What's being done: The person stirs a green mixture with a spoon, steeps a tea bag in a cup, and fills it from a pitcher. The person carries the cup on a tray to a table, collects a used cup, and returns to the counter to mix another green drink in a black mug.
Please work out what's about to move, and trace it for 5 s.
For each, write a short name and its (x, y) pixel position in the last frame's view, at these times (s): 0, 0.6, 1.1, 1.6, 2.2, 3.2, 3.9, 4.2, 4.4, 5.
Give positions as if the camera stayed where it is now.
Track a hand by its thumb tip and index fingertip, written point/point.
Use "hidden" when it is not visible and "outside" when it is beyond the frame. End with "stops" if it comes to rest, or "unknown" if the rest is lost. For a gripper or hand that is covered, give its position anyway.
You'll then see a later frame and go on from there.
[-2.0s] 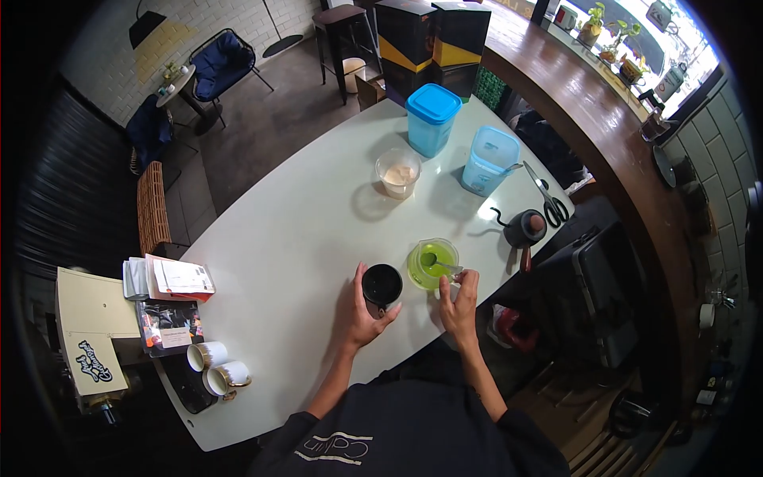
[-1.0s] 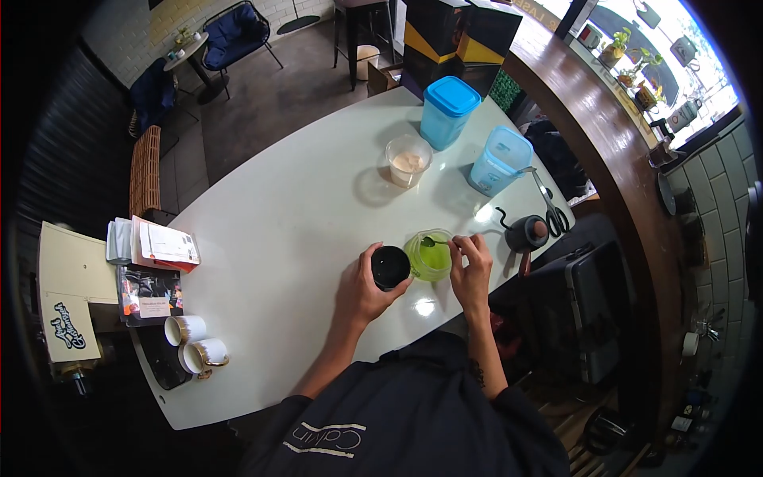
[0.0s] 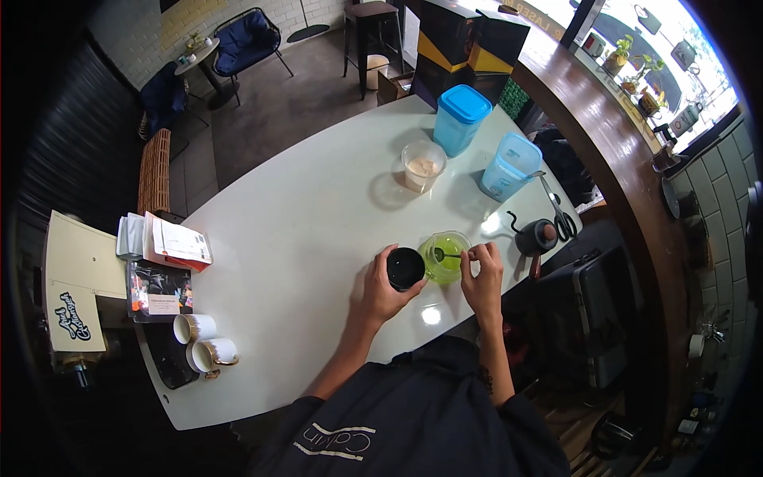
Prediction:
small clear pitcher of green mixture: (445, 258) (445, 258) (452, 260) (453, 261) (440, 254) (429, 248) (425, 247) stops
right hand: (465, 254)/(470, 256) (468, 253)/(473, 264) (474, 256)/(482, 275) (469, 253)/(483, 260) (449, 249)/(471, 249) (432, 253)/(447, 244) (429, 256)/(436, 241) stops

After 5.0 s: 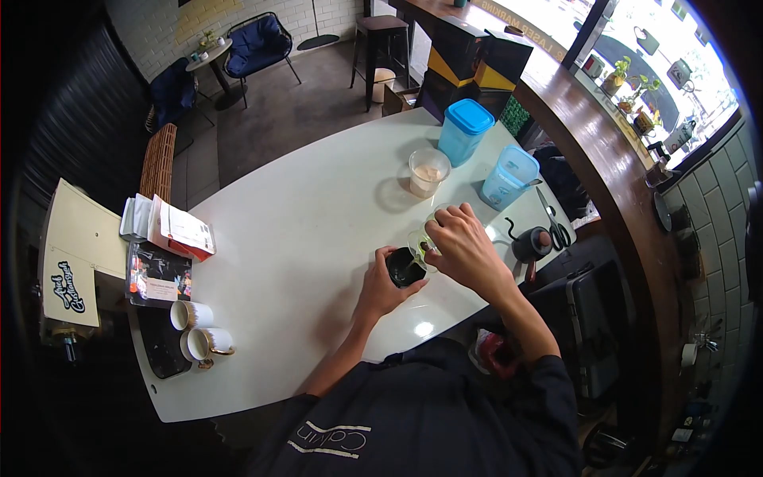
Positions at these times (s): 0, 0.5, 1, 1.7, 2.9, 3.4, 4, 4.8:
small clear pitcher of green mixture: (428, 241) (430, 237) (434, 234) (432, 234) (430, 241) (451, 253) (465, 257) (465, 257)
metal spoon: hidden hidden hidden hidden hidden (457, 253) (471, 261) (479, 251)
right hand: (430, 252)/(438, 237) (428, 259)/(434, 238) (432, 254)/(437, 242) (428, 259)/(435, 244) (426, 262)/(431, 249) (467, 243)/(476, 245) (487, 256)/(494, 271) (493, 251)/(498, 250)

